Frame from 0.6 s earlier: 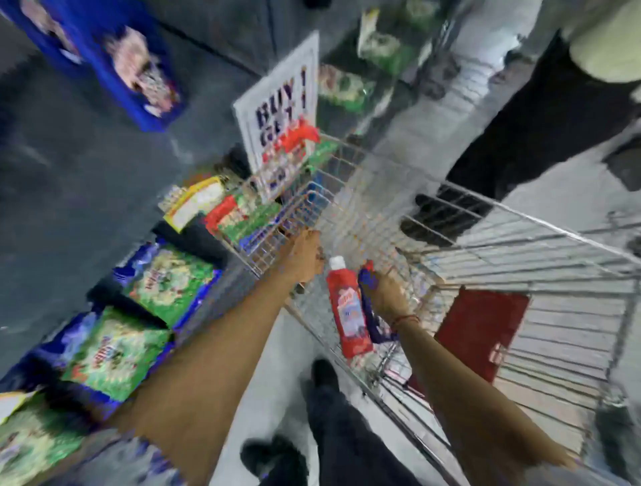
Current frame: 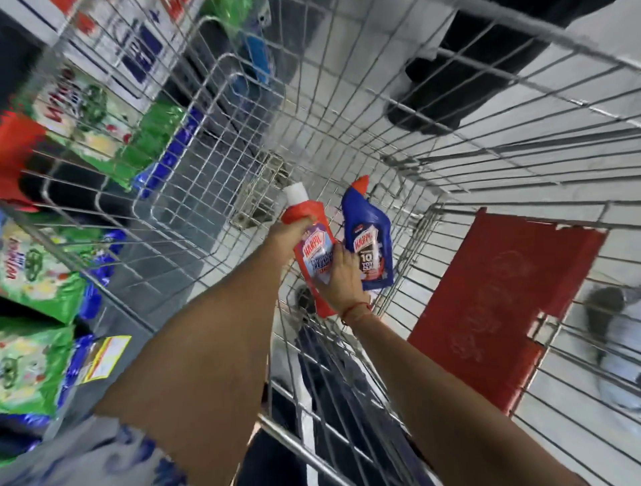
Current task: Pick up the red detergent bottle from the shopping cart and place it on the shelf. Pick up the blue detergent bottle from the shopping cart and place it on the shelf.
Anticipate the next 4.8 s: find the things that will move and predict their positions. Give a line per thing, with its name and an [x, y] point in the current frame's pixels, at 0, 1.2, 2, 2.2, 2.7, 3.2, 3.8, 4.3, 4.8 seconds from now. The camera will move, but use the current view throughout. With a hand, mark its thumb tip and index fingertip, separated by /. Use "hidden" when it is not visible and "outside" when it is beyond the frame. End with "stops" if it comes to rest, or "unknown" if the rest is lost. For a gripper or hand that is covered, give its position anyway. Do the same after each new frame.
blue Harpic bottle with orange cap: [368, 238] [368, 238] [368, 238] [368, 238] [368, 238] [368, 238] [376, 239] [355, 241] [256, 221]

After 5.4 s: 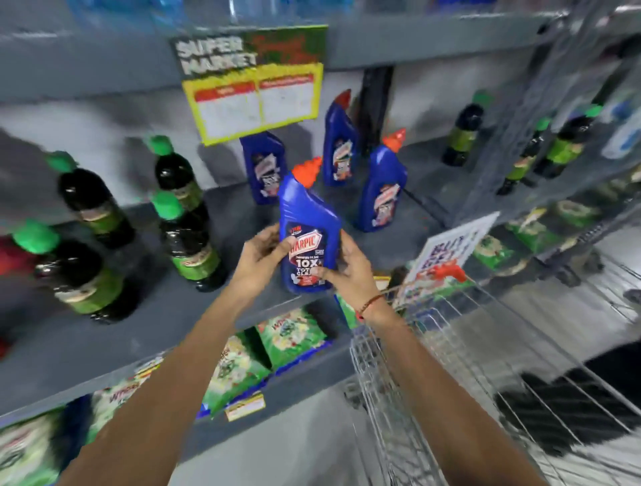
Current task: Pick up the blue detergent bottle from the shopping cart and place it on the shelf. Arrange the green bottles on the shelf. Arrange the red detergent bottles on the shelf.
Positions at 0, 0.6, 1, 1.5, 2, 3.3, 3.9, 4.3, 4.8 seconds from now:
blue Harpic bottle with orange cap: [307, 233] [294, 218] [295, 214] [298, 210] [299, 209] [307, 217] stops
left hand: [288, 245]/[290, 232] [298, 266]/[280, 239] [307, 258]/[289, 240] [307, 257]/[297, 241] [307, 258]/[292, 238] [124, 308]/[91, 299] [70, 335]/[37, 321] outside outside
right hand: [314, 275]/[330, 233] [339, 240]/[355, 221] [355, 222]/[397, 190] [356, 222]/[397, 201] [356, 226]/[398, 207] [193, 290]/[216, 255] [183, 299]/[211, 274] outside outside

